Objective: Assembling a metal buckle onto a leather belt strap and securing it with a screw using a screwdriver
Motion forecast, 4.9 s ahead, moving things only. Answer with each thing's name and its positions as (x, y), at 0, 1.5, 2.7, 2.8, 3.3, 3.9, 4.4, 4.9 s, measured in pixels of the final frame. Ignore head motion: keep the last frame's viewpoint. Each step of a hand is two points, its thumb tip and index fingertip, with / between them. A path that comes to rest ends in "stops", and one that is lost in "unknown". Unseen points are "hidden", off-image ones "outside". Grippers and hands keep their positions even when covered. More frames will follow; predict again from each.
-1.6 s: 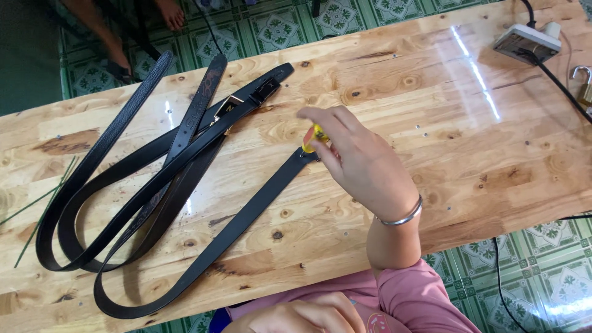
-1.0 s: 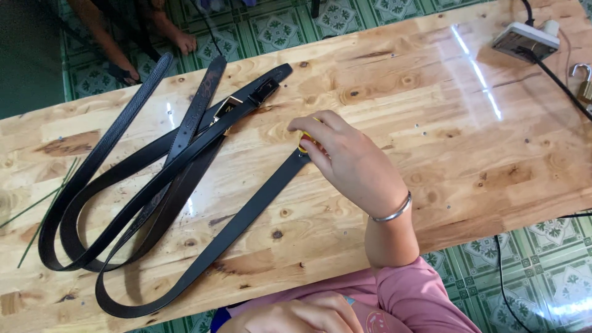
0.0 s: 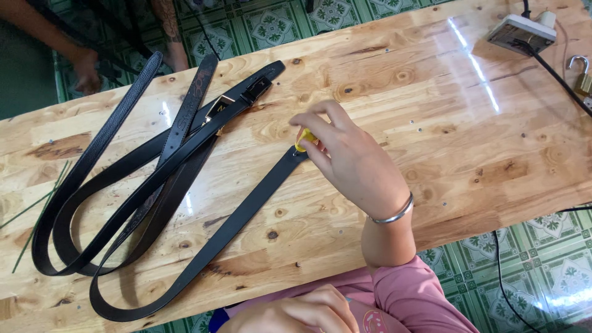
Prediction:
yellow and red screwdriver: (304, 139) (307, 140) (304, 137) (303, 137) (298, 137) (286, 129) (288, 127) (294, 128)
left hand: (321, 329)/outside outside outside/(322, 329) (340, 315)/(296, 325) (290, 168)/(277, 144) (303, 161)/(285, 150) stops
right hand: (305, 143)/(293, 126) (299, 147)/(292, 131) (309, 145)/(294, 120) (312, 144)/(295, 119) (304, 141)/(287, 111) (281, 140)/(272, 114) (287, 138)/(274, 103) (290, 129)/(282, 112)

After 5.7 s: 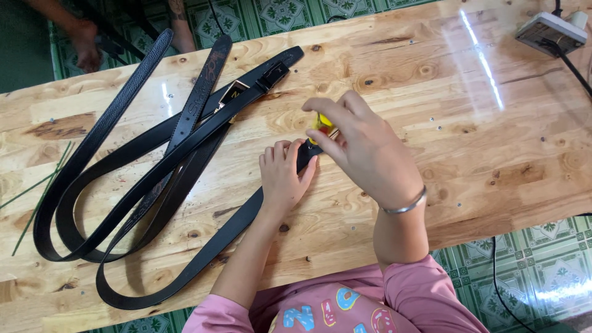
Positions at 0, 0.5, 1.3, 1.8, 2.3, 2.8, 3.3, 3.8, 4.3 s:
right hand: (309, 134)/(306, 108) (312, 130)/(312, 104) (309, 137)/(306, 107) (314, 135)/(323, 117) (320, 136)/(315, 105) (327, 137)/(313, 96) (329, 126)/(320, 91) (327, 130)/(313, 96) (322, 129)/(315, 105)

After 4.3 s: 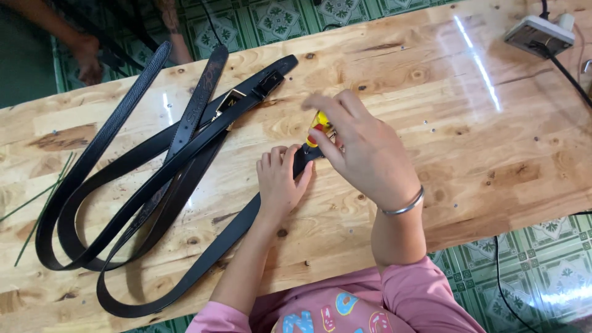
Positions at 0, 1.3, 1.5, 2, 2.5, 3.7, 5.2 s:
right hand: (314, 135)/(306, 112) (319, 144)/(309, 127) (321, 150)/(313, 132) (312, 145)/(308, 123) (317, 142)/(313, 119) (314, 141)/(297, 122) (323, 141)/(311, 112)

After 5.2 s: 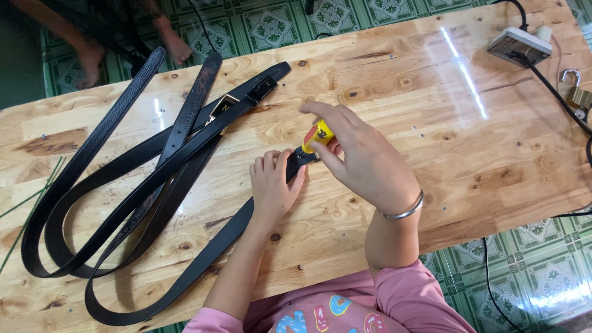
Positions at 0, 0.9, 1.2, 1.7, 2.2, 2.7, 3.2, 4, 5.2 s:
right hand: (315, 144)/(303, 116) (306, 140)/(301, 113) (304, 137)/(296, 116) (302, 141)/(291, 123) (300, 145)/(295, 123) (307, 147)/(292, 126) (310, 138)/(298, 117) (298, 144)/(305, 132) (324, 149)/(310, 116)

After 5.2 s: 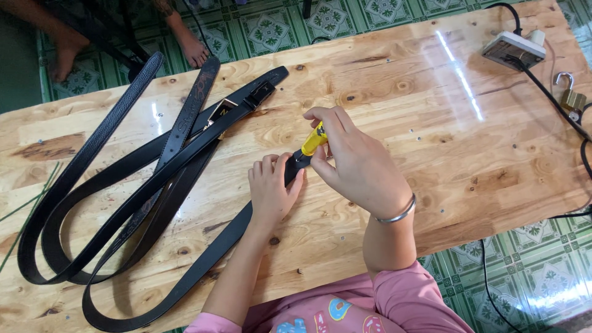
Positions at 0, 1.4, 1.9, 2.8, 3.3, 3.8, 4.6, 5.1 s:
right hand: (324, 154)/(309, 121) (320, 143)/(308, 117) (309, 144)/(300, 124) (315, 147)/(298, 121) (307, 149)/(295, 125) (304, 147)/(291, 127) (299, 156)/(297, 142) (303, 151)/(303, 141)

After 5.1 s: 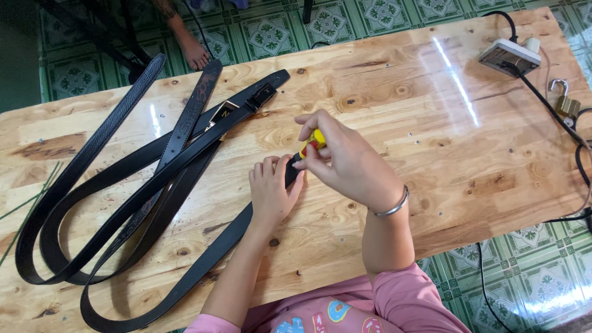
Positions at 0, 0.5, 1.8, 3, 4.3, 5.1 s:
yellow and red screwdriver: (312, 144) (317, 146) (304, 143) (297, 146) (300, 145) (309, 146)
right hand: (306, 152)/(306, 142) (315, 152)/(314, 142) (301, 145)/(294, 131) (292, 144)/(284, 140) (296, 142)/(285, 139) (318, 154)/(300, 129)

